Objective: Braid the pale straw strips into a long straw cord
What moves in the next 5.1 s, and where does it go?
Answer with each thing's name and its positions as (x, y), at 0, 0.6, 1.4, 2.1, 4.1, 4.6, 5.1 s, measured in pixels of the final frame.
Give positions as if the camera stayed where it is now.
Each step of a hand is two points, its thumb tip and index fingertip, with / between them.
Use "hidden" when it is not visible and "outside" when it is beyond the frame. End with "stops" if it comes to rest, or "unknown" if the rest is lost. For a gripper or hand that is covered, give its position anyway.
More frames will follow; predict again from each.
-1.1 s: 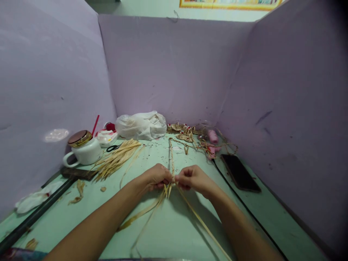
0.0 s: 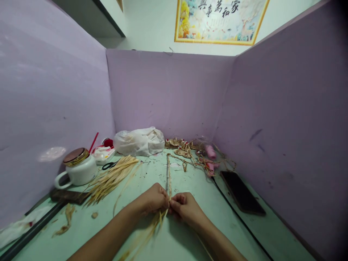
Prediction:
braided straw cord: (170, 194) (168, 190) (169, 192) (170, 193) (174, 182) (185, 181) (161, 170)
left hand: (167, 207)/(168, 208) (170, 214)/(171, 215) (171, 205)/(169, 210) (169, 208)/(168, 211) (167, 207)/(170, 209) unknown
right hand: (169, 203)/(170, 210) (169, 203)/(170, 204) (168, 203)/(169, 206) (171, 212)/(171, 218) (167, 153)/(168, 154) (177, 145)/(178, 146) (175, 150)/(171, 157)

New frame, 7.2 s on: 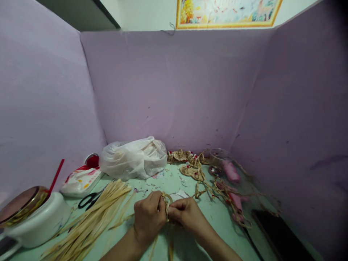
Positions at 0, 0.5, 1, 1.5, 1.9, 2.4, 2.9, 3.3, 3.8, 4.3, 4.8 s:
braided straw cord: (167, 207) (175, 204) (171, 185) stops
left hand: (159, 198)/(161, 204) (165, 203)/(165, 209) (166, 184)/(168, 186) (169, 185)/(168, 183) (168, 186)/(168, 185) (168, 185)/(169, 188) (168, 187)/(168, 187) (169, 186)/(165, 185) (170, 185)/(165, 183) (170, 186)/(167, 185) (167, 187)/(167, 190)
right hand: (167, 211)/(170, 221) (178, 204)/(179, 204) (176, 176)/(175, 179) (175, 174)/(174, 176) (179, 184)/(178, 188) (187, 186)/(187, 190) (177, 179)/(177, 179) (182, 180)/(179, 177) (173, 185)/(172, 187) (175, 187)/(172, 188) (172, 185)/(174, 187)

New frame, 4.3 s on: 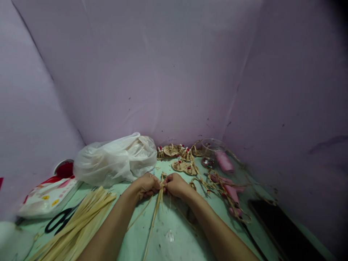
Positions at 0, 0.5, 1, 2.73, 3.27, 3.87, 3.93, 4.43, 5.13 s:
left hand: (160, 187)/(157, 187) (157, 189)/(157, 193) (167, 199)/(168, 197) unknown

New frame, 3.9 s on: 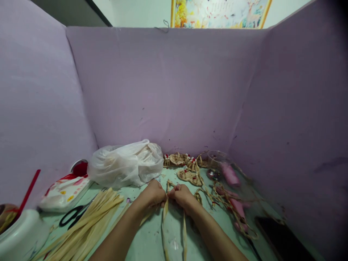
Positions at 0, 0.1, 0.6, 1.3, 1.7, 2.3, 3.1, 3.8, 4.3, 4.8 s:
left hand: (165, 201)/(165, 205) (166, 202)/(167, 207) (171, 200)/(170, 204) (169, 199)/(170, 202) (169, 200)/(167, 203) (168, 196)/(164, 199) (167, 200)/(166, 204) (166, 191)/(169, 195) (170, 202)/(169, 201) (170, 201)/(167, 201)
right hand: (170, 197)/(171, 199) (171, 197)/(171, 199) (173, 198)/(174, 198) (174, 199)/(172, 200) (171, 201)/(173, 200) (175, 193)/(174, 196) (172, 199)/(170, 201) (175, 198)/(174, 197) (172, 202)/(171, 201) (173, 208)/(173, 208)

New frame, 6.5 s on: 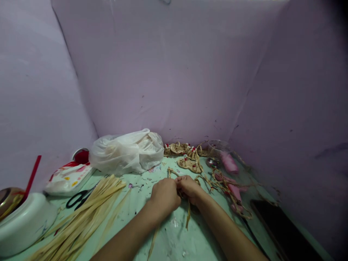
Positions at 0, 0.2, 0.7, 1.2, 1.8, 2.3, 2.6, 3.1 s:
braided straw cord: (170, 175) (170, 182) (170, 181) (170, 180) (169, 184) (169, 183) (169, 183) (169, 176)
right hand: (175, 189)/(174, 188) (174, 187)/(174, 187) (174, 189)/(172, 191) (173, 190)/(175, 190) (180, 182)/(178, 186) (173, 189)/(172, 190) stops

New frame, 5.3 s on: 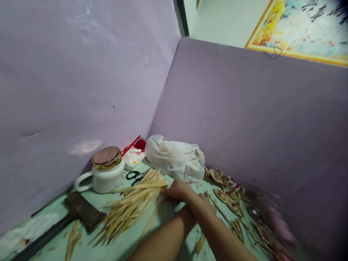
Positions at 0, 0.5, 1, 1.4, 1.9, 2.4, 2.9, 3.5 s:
single pale straw strip: (154, 215) (190, 214) (256, 242) (250, 242) (252, 248) (253, 257) (219, 238) (209, 241)
right hand: (166, 195)/(170, 198) (202, 176)/(206, 171) (234, 218)/(228, 209) (218, 214)/(215, 212) (219, 216)/(215, 220) (219, 219)/(216, 221) (218, 214)/(221, 216) (215, 215)/(220, 219)

